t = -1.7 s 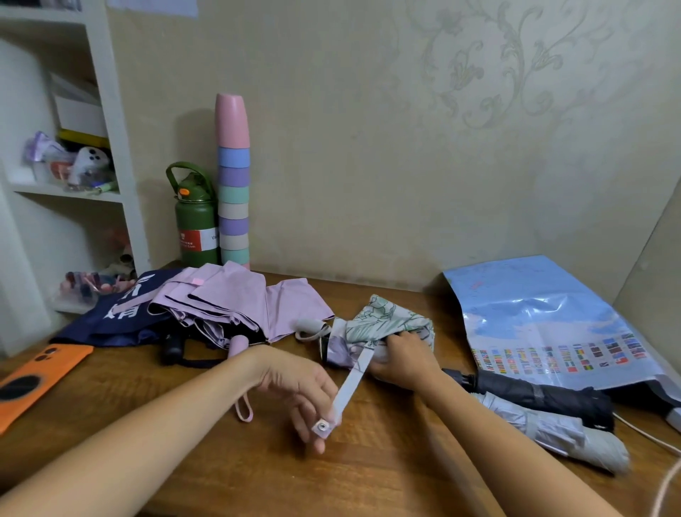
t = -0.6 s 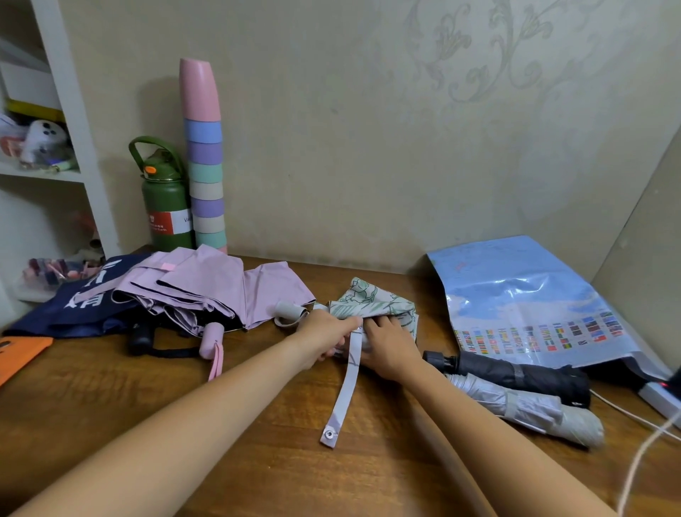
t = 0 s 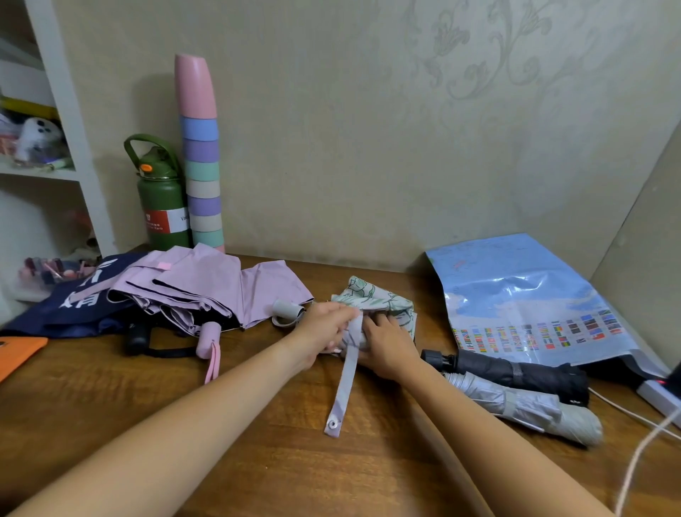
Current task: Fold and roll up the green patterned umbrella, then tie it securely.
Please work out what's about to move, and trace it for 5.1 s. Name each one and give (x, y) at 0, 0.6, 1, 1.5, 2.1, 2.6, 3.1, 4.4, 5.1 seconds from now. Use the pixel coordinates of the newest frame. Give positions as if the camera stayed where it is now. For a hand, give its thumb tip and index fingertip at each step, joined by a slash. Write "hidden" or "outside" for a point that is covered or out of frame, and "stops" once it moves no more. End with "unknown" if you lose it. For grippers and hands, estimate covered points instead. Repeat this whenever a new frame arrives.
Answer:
green patterned umbrella: (364, 320) (334, 349) (329, 363) (350, 395) (352, 398) (345, 371) (331, 348) (359, 341) (337, 349)
left hand: (355, 312)/(352, 323) (349, 294)/(357, 311) (350, 312)/(329, 359) (319, 388)/(326, 394) (334, 310)/(327, 366) (245, 263)/(306, 300) (315, 351)/(309, 372) (353, 325)/(339, 342) (346, 302)/(326, 333)
right hand: (344, 351)/(360, 318) (342, 379)/(344, 343) (340, 368)/(348, 349) (342, 372)/(349, 379) (356, 383)/(355, 369) (357, 353)/(355, 349) (335, 341)/(370, 343) (370, 338)/(362, 330) (332, 369)/(348, 331)

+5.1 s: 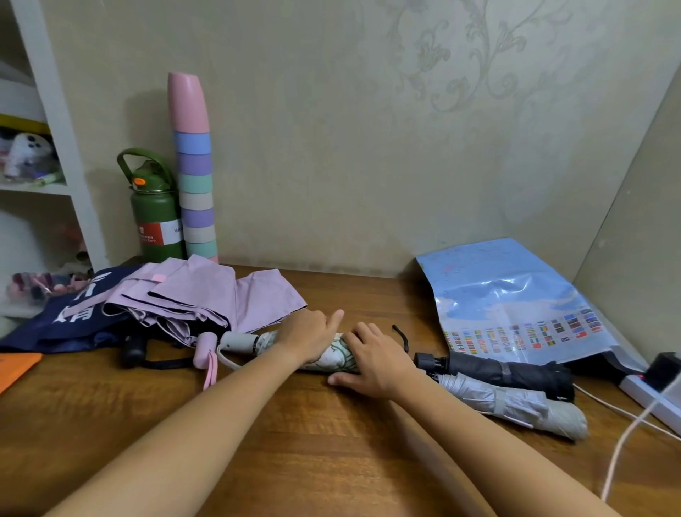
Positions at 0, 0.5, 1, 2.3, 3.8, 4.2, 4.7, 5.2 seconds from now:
green patterned umbrella: (332, 355) (309, 346) (319, 341) (313, 355) (333, 355) (330, 314) (309, 311) (320, 314)
left hand: (339, 308)/(321, 339) (302, 283)/(304, 306) (308, 340)/(311, 325) (294, 375)/(300, 350) (308, 380)/(306, 359) (337, 342)/(335, 335) (327, 314)/(319, 325) (334, 331)/(330, 334)
right hand: (328, 374)/(342, 337) (328, 361)/(340, 338) (330, 366)/(342, 320) (305, 376)/(332, 354) (345, 304)/(339, 354) (349, 306)/(322, 326) (351, 334)/(346, 345) (331, 331)/(323, 337)

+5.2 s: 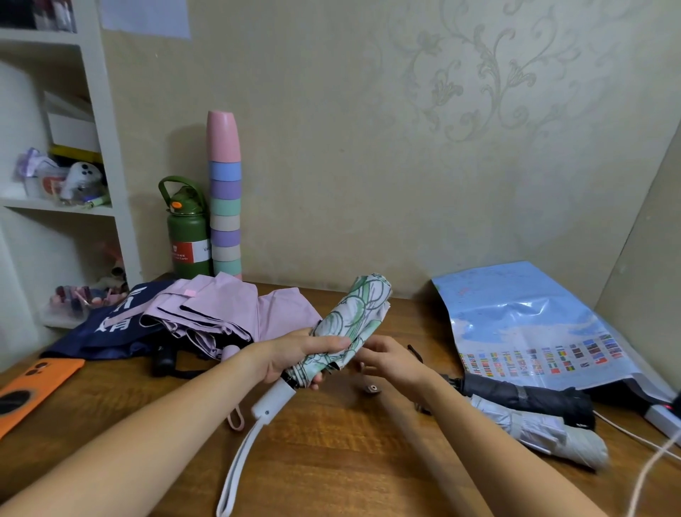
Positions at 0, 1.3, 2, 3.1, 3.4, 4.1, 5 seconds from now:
green patterned umbrella: (338, 330) (331, 348) (335, 343) (336, 354) (335, 352) (333, 355) (424, 414)
left hand: (351, 346)/(347, 351) (327, 370)/(313, 341) (329, 356)/(322, 338) (328, 370)/(334, 340) (330, 364)/(335, 335) (331, 365)/(334, 334) (425, 428)/(421, 386)
right hand: (349, 347)/(341, 354) (347, 336)/(345, 364) (340, 355)/(336, 353) (345, 354)/(341, 348) (342, 351)/(341, 349) (338, 348)/(353, 343) (432, 447)/(423, 392)

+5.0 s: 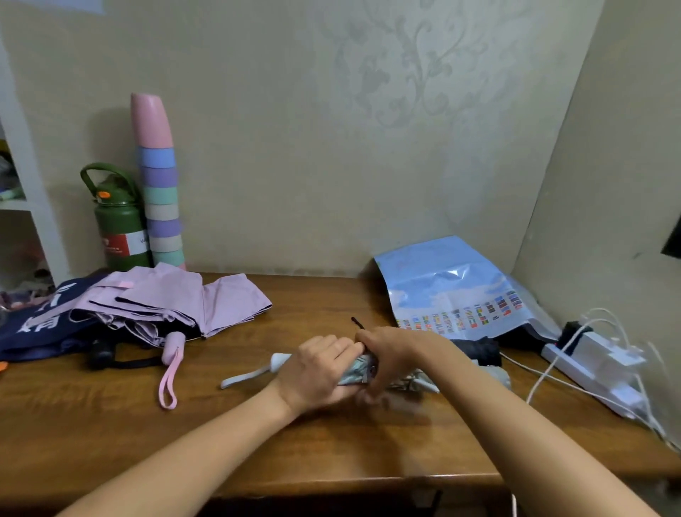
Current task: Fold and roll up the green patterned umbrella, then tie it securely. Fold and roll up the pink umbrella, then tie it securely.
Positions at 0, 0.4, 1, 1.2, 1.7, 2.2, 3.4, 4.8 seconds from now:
green patterned umbrella: (358, 369) (423, 389) (432, 395) (383, 356) stops
pink umbrella: (172, 301) (172, 301) (172, 301) (172, 301) (182, 303) (225, 306) (238, 316) (244, 311)
left hand: (361, 383)/(358, 348) (411, 396)/(403, 356) (365, 367)/(362, 352) (273, 336)/(276, 326) (198, 337)/(170, 318) (199, 346)/(201, 312) (223, 336)/(228, 327) (198, 300)/(211, 306)
right hand: (368, 397)/(361, 353) (419, 410)/(419, 344) (370, 360)/(364, 337) (310, 350)/(308, 341) (258, 345)/(261, 341) (263, 325)/(255, 325) (243, 324)/(253, 288) (270, 326)/(268, 299)

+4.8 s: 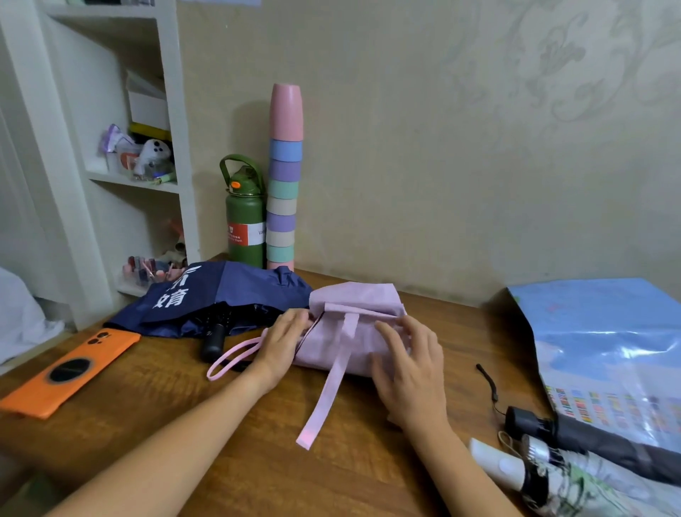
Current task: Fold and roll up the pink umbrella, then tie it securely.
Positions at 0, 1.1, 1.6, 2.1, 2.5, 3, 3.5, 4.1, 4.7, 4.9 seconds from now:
pink umbrella: (351, 330) (353, 354) (357, 345) (358, 336) (358, 335) (360, 335) (357, 333) (352, 338) (359, 336) (359, 337)
left hand: (306, 310)/(317, 317) (324, 331)/(327, 320) (338, 371)/(345, 366) (326, 362)/(342, 357) (337, 364)/(343, 350) (360, 390)/(346, 340) (358, 386)/(348, 351) (306, 338)/(299, 331) (357, 384)/(363, 347) (358, 389)/(363, 349)
right hand: (380, 358)/(384, 327) (360, 368)/(355, 386) (357, 387)/(350, 372) (335, 410)/(332, 403) (336, 394)/(337, 401) (390, 364)/(393, 355) (379, 344)/(395, 328) (367, 372)/(359, 363) (383, 362)/(379, 351) (396, 352)/(401, 325)

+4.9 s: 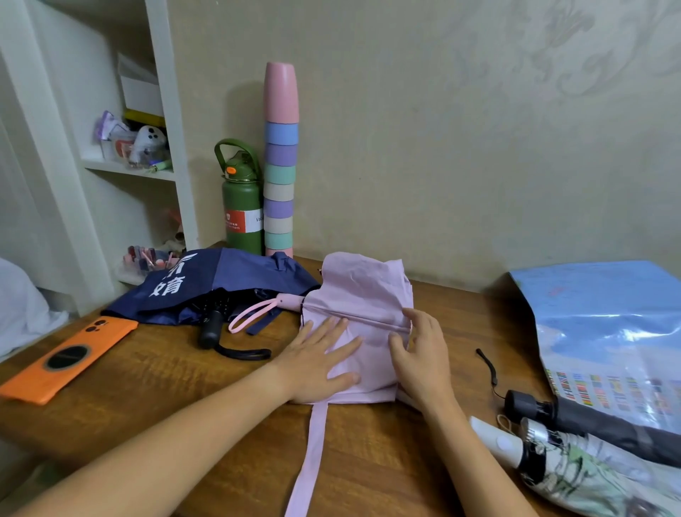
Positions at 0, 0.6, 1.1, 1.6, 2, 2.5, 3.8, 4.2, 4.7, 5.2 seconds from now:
left hand: (356, 374)/(362, 334) (353, 349)/(356, 337) (315, 308)/(320, 307) (310, 311)/(326, 311) (320, 319)/(322, 312) (319, 294)/(322, 290) (355, 387)/(367, 345) (343, 358)/(346, 344) (316, 336)/(325, 311) (329, 325)/(346, 307)
right hand: (395, 336)/(400, 310) (371, 315)/(379, 297) (363, 378)/(364, 364) (370, 380)/(366, 358) (371, 395)/(366, 392) (357, 390)/(357, 377) (382, 324)/(421, 292) (374, 341)/(391, 318) (363, 391)/(352, 389) (347, 386)/(347, 386)

